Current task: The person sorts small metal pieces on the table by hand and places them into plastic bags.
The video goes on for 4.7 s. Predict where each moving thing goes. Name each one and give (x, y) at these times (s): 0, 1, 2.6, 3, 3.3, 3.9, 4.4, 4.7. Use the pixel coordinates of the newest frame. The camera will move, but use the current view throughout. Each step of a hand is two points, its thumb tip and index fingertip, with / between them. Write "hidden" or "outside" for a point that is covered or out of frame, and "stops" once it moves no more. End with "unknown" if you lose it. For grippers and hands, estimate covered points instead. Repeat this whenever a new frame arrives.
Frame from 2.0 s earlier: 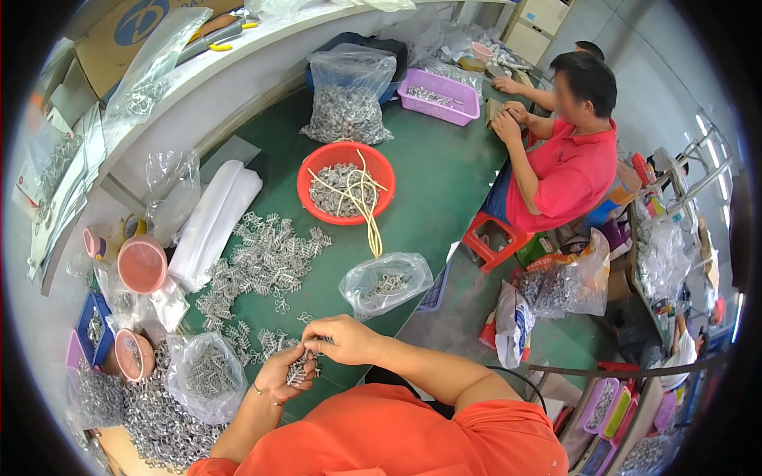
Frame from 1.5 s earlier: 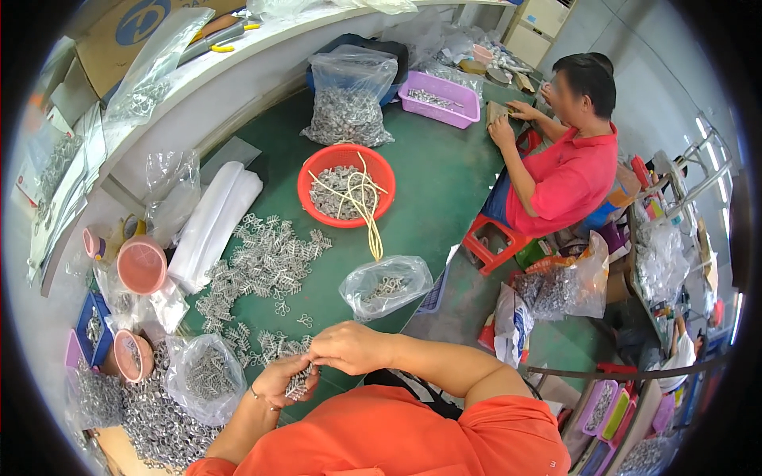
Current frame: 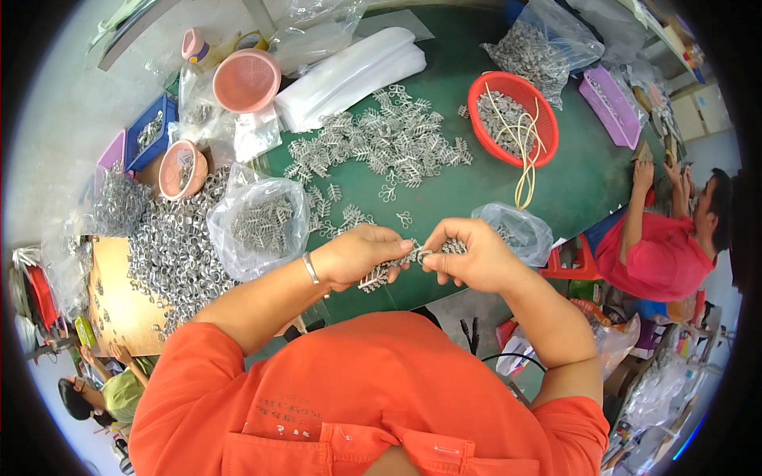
bunch of metal leaf pieces: (387, 269) (373, 252) hidden hidden hidden hidden hidden hidden
clear plastic bag of metal leaves: (258, 226) (258, 226) (219, 219) stops
handful of metal leaf pieces: hidden hidden hidden hidden hidden (348, 251) (338, 211) (305, 224)
left hand: (411, 239)/(407, 265) (377, 221)/(385, 231) (254, 237)/(248, 226) (293, 205)/(289, 179) (296, 208)/(296, 196) (350, 228)/(360, 233) (338, 218)/(334, 207) (304, 207)/(308, 209)
right hand: (427, 260)/(429, 257) (395, 225)/(395, 219) (289, 232)/(278, 211) (338, 222)/(335, 215) (349, 203)/(348, 192) (366, 230)/(364, 227) (372, 211)/(378, 199) (392, 217)/(398, 208)

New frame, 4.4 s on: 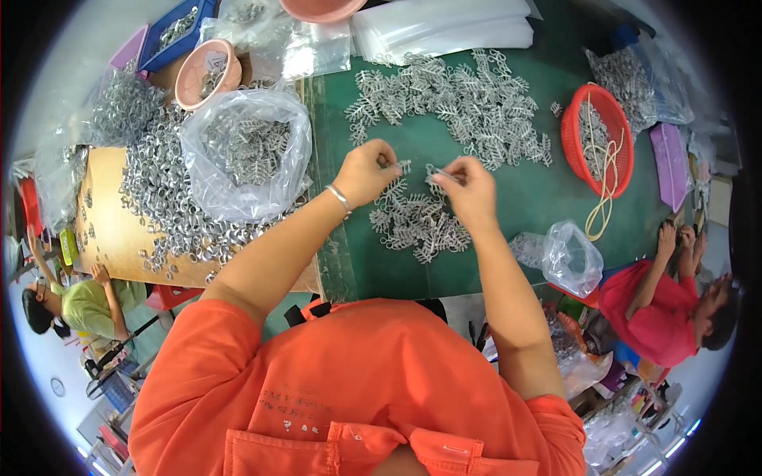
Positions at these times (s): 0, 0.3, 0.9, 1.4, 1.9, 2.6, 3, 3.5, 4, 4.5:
handful of metal leaf pieces: (395, 167) (358, 175) (393, 185) (394, 194) (430, 217) (384, 193) (386, 202) (388, 213) (390, 230) (360, 214)
tangled metal leaves and rings: (436, 178) (451, 188) (462, 183) (471, 194) (466, 182) (469, 186) (476, 198) (429, 199) (426, 206) (481, 192)
left hand: (393, 175)/(392, 160) (364, 154)/(366, 157) (391, 189)/(391, 177) (407, 176)/(413, 176) (455, 198)/(450, 195) (392, 176)/(398, 175) (412, 199)/(412, 193) (410, 194)/(413, 202) (407, 204)/(414, 204) (354, 177)/(387, 175)
right hand: (435, 179)/(445, 168) (456, 194)/(466, 186) (468, 185)/(472, 176) (484, 193)/(485, 185) (471, 195)/(476, 191) (469, 186)/(478, 181) (488, 192)/(487, 190) (445, 203)/(438, 194) (438, 198)/(435, 194) (493, 199)/(493, 188)

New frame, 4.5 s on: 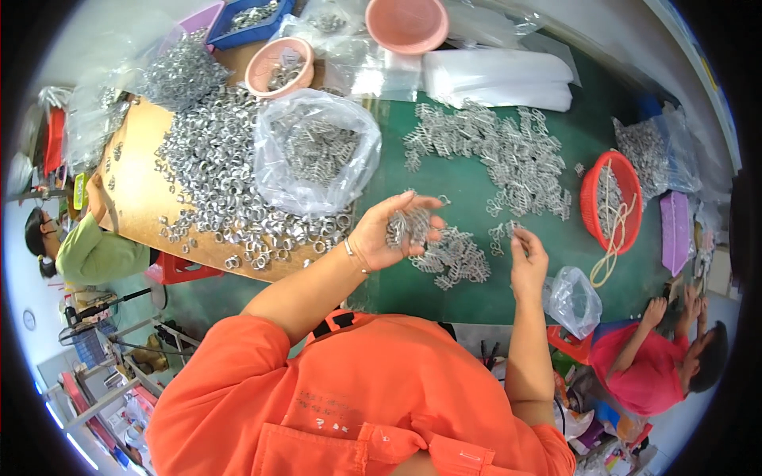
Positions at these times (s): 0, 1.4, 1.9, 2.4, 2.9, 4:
handful of metal leaf pieces: (407, 227) (431, 205) hidden hidden hidden hidden
small metal ring: hidden hidden hidden (525, 238) (551, 249) (551, 249)
small bunch of metal loops: hidden hidden (488, 243) (488, 243) (488, 244) (512, 257)
left hand: (410, 194)/(436, 199) (432, 207)/(442, 193) (476, 227)/(484, 217) (483, 214)/(484, 209) (478, 234)/(486, 218) (500, 259)/(517, 246)
right hand: (514, 240)/(516, 231) (497, 232)/(503, 223) (521, 247)/(527, 233) (520, 241)/(526, 239) (487, 262)/(497, 254) (503, 252)/(502, 241)

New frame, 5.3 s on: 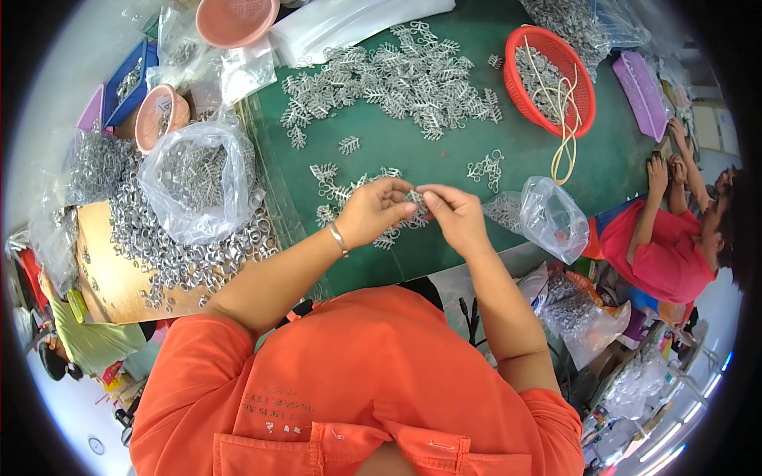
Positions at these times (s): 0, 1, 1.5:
few metal leaf pieces: (414, 201) (397, 218) (368, 220)
left hand: (411, 205)/(407, 188) (384, 225)/(391, 210) (369, 220)/(378, 206)
right hand: (426, 197)/(419, 191) (421, 197)/(421, 184) (439, 190)/(434, 180)

